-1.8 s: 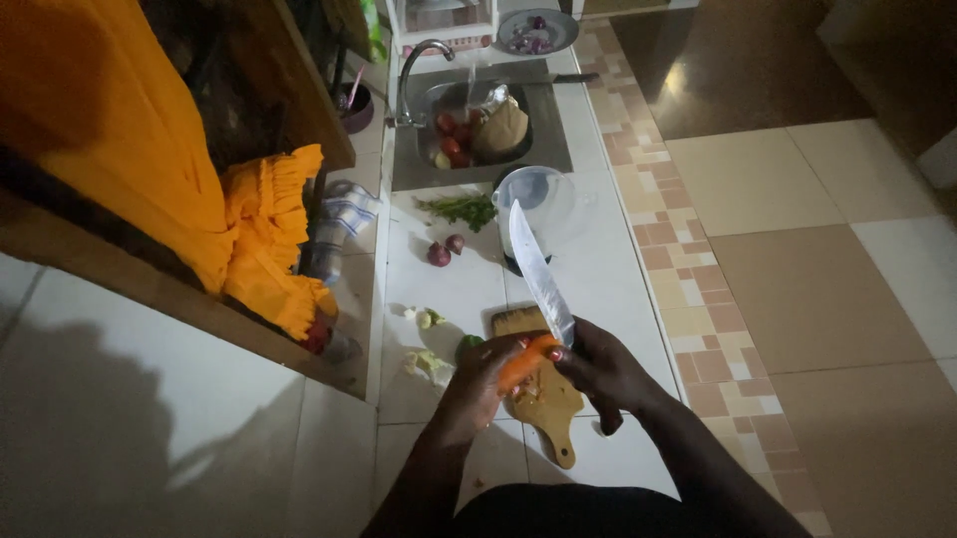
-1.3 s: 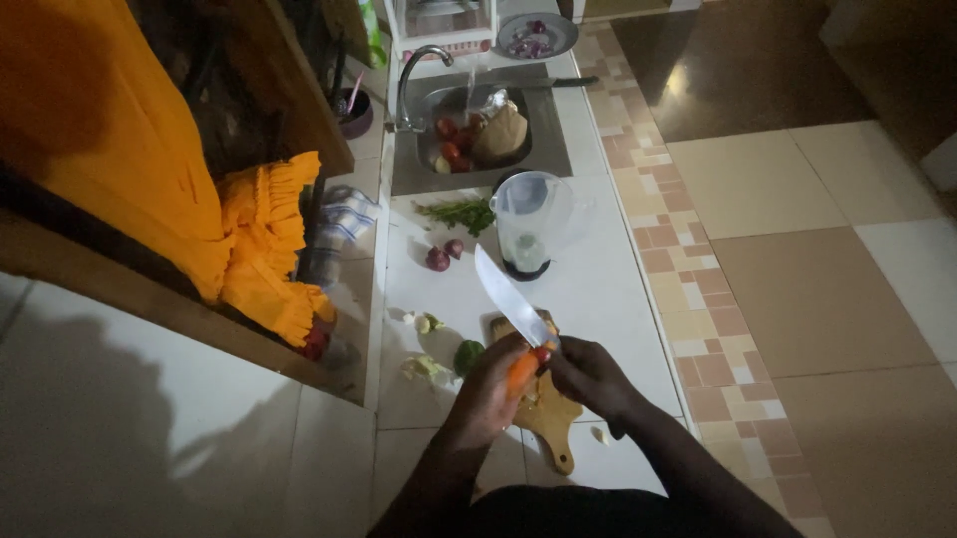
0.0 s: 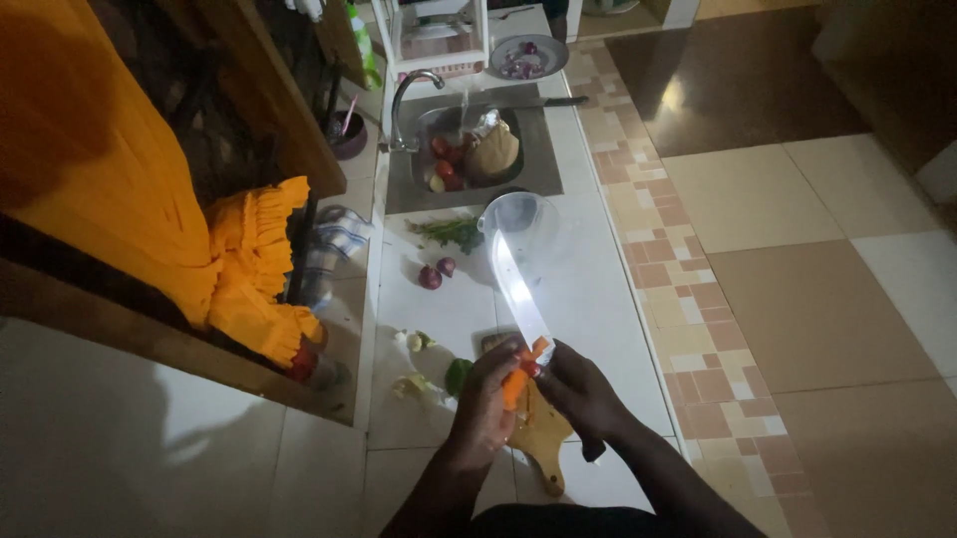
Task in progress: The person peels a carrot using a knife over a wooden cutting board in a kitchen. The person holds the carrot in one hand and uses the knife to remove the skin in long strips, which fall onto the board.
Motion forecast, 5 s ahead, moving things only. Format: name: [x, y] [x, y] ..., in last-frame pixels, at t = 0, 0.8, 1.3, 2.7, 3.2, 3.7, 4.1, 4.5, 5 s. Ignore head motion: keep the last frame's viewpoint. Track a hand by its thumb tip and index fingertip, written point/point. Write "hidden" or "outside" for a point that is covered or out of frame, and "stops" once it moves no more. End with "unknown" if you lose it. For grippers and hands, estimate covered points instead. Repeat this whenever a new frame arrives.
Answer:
large kitchen knife with black handle: [535, 336] [524, 343] [530, 338] [484, 385] [488, 391] [543, 315] [558, 314] [561, 314] [543, 325]
orange carrot: [517, 384] [512, 383] [516, 378] [486, 366] [457, 382] [508, 359] [521, 365] stops
left hand: [518, 351]/[519, 358] [507, 357]/[517, 353] [522, 338]/[523, 338] [470, 347]/[479, 343] [449, 344]/[458, 352] [498, 337]/[518, 324] [513, 346]/[530, 330] stops
right hand: [532, 367]/[516, 359] [525, 368]/[512, 377] [526, 364]/[524, 374] [485, 402]/[498, 423] [496, 375]/[491, 411] [535, 348]/[527, 346] [544, 352]/[537, 339] [547, 355]/[538, 338] [536, 355]/[526, 346]

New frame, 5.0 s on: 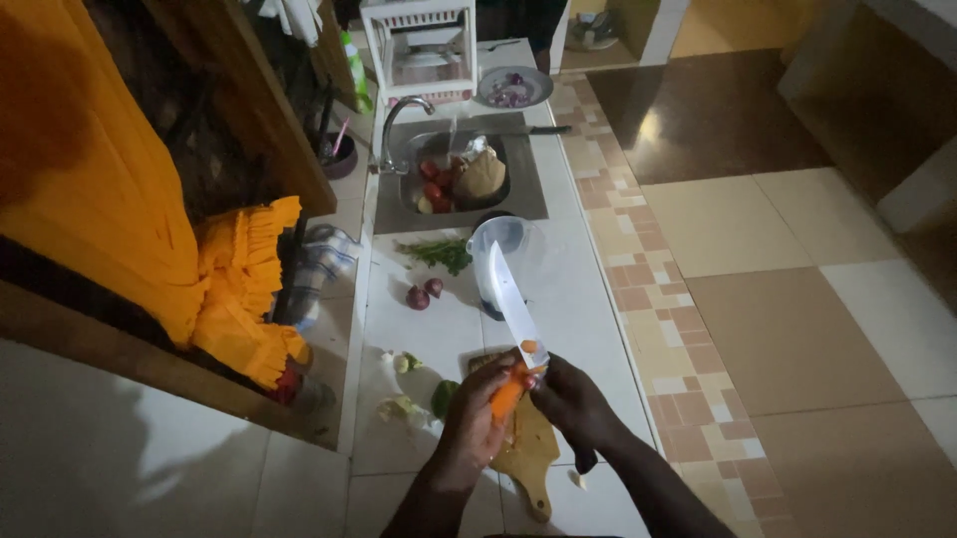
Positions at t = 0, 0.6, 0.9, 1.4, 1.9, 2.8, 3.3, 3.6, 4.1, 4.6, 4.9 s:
large kitchen knife with black handle: [532, 348] [528, 354] [520, 370] [520, 380] [522, 378] [487, 395] [505, 338] [497, 347] [497, 366] [493, 364] [483, 378]
orange carrot: [510, 395] [507, 397] [508, 401] [509, 399] [518, 374] [467, 370] [479, 385] [482, 388] [486, 382] [480, 382] [484, 359]
left hand: [506, 370]/[514, 358] [510, 372]/[511, 376] [511, 373]/[526, 356] [513, 365]/[522, 348] [509, 349]/[519, 331] [452, 357]/[473, 337] [470, 365]/[486, 348] [476, 360]/[490, 347] [480, 350]/[492, 334] [472, 352]/[489, 342] [465, 347]/[473, 331]
right hand: [526, 378]/[515, 369] [520, 386]/[510, 371] [524, 388]/[524, 406] [518, 394]/[519, 411] [509, 407]/[520, 410] [498, 384]/[501, 429] [495, 375]/[489, 361] [498, 372]/[488, 374] [497, 378]/[499, 403] [483, 400]/[480, 392] [479, 397]/[487, 414]

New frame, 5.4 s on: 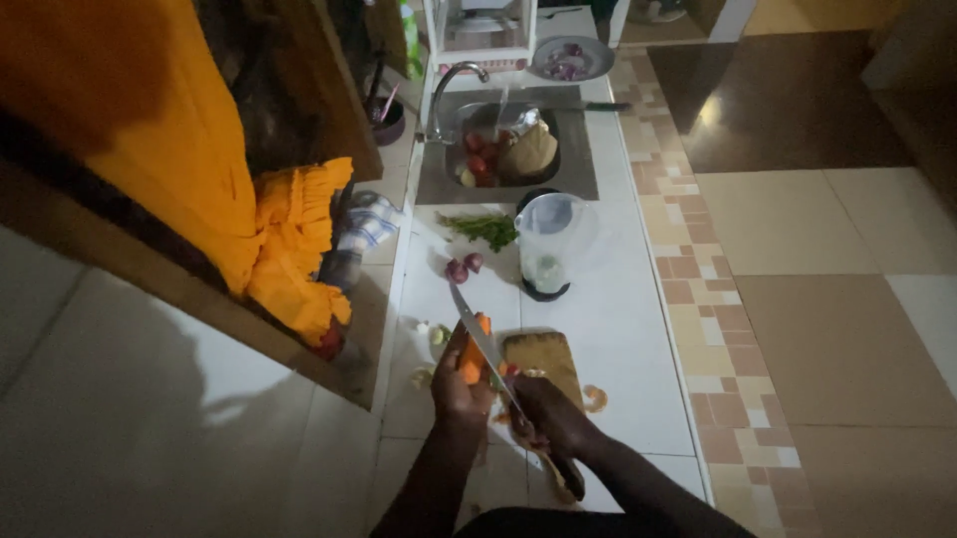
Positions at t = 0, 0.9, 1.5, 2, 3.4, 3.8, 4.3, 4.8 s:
large kitchen knife with black handle: [507, 389] [532, 366] [581, 367] [585, 392] [876, 524] [822, 498] [786, 481] [775, 475]
orange carrot: [476, 348] [466, 382] [535, 408] [548, 424] outside outside [801, 528] [790, 521]
left hand: [464, 331]/[470, 318] [485, 400]/[474, 387] [539, 425]/[552, 386] [553, 437]/[567, 395] outside/[880, 524] outside [807, 518]/[807, 528] [800, 511]/[798, 516]
right hand: [512, 380]/[522, 418] [518, 374]/[520, 387] [564, 399]/[566, 395] [570, 423]/[562, 409] outside outside/[804, 528] [783, 536]/[760, 508] [768, 526]/[751, 506]

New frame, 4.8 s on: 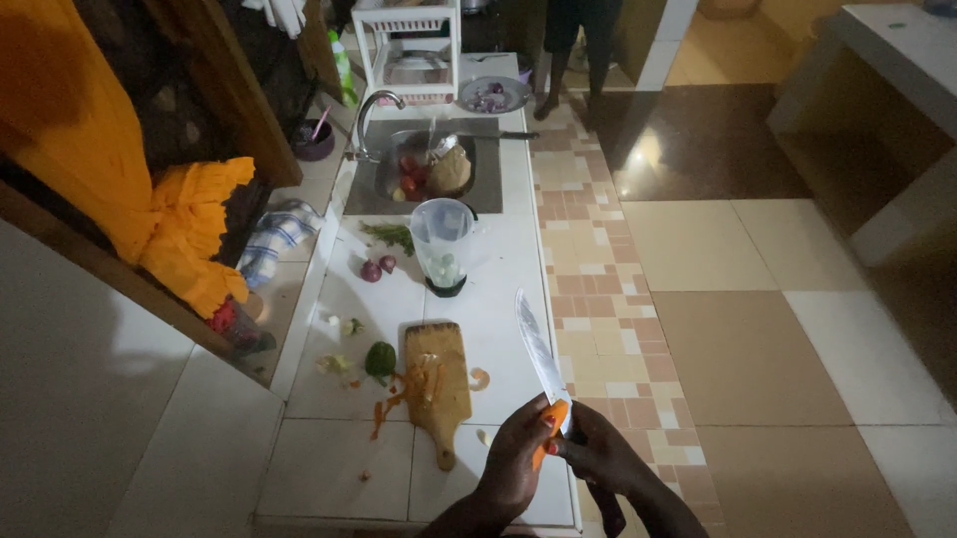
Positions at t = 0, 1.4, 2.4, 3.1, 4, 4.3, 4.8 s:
large kitchen knife with black handle: [561, 405] [510, 376] [475, 284] [471, 240] [454, 181] [455, 178] [440, 185]
orange carrot: [549, 429] [502, 385] [491, 269] [484, 200] [463, 201] [446, 210] [457, 209]
left hand: [552, 418]/[559, 427] [508, 385]/[518, 362] [494, 264]/[503, 263] [492, 198]/[487, 199] [456, 194]/[449, 196] [450, 207]/[437, 218] [460, 204]/[446, 207]
right hand: [544, 441]/[548, 435] [492, 429]/[500, 405] [491, 277]/[517, 300] [504, 258]/[486, 244] [463, 197]/[470, 195] [458, 191]/[477, 192] [460, 208]/[451, 200]

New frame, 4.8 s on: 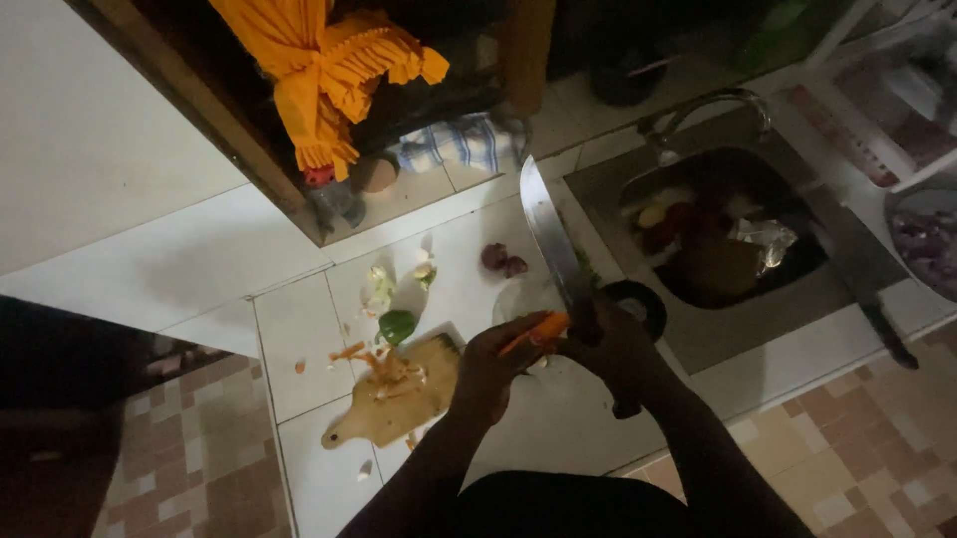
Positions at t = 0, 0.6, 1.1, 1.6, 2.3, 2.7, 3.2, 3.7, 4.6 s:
large kitchen knife with black handle: [573, 287] [572, 292] [546, 320] [508, 329] [561, 321] [547, 320] [548, 323] [541, 325] [539, 323]
left hand: [543, 335]/[543, 313] [549, 333]/[548, 310] [557, 333]/[554, 316] [542, 314]/[535, 295] [530, 338]/[528, 320] [527, 343]/[526, 323] [522, 336]/[522, 321] [528, 339]/[527, 329] [522, 326]/[519, 314]
right hand: [540, 337]/[571, 311] [544, 340]/[570, 315] [521, 366]/[545, 349] [517, 363]/[534, 371] [543, 341]/[550, 339] [543, 345]/[547, 347] [541, 351]/[548, 347] [532, 362]/[536, 362] [530, 367]/[534, 357]

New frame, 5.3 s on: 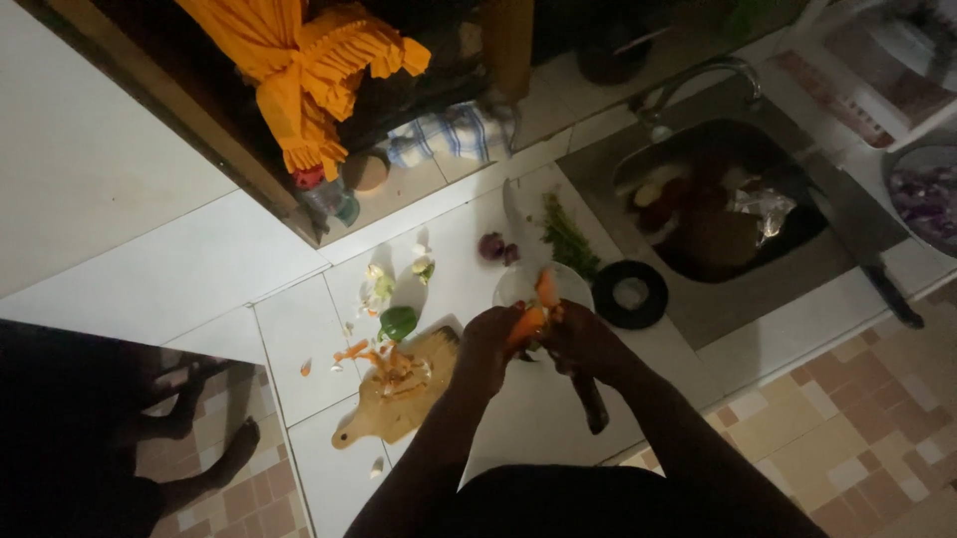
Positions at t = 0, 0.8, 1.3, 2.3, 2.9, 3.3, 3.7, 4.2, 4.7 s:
large kitchen knife with black handle: [549, 305] [539, 313] [551, 347] [536, 318] [557, 313] [552, 304] [541, 310] [550, 299] [542, 308]
orange carrot: [528, 324] [530, 309] [527, 315] [531, 313] [523, 316] [537, 314] [532, 301] stops
left hand: [520, 349]/[522, 309] [522, 312]/[519, 320] [506, 289]/[505, 314] [523, 300]/[521, 317] [518, 319]/[514, 299] [537, 317]/[533, 309] [536, 316]/[523, 313] [527, 318]/[520, 283] [531, 315]/[523, 300]
right hand: [541, 329]/[533, 327] [537, 351]/[534, 337] [548, 312]/[555, 353] [531, 359]/[540, 355] [546, 323]/[549, 334] [526, 324]/[533, 330] [540, 351]/[537, 331] [539, 329]/[544, 314] [526, 330]/[538, 336]

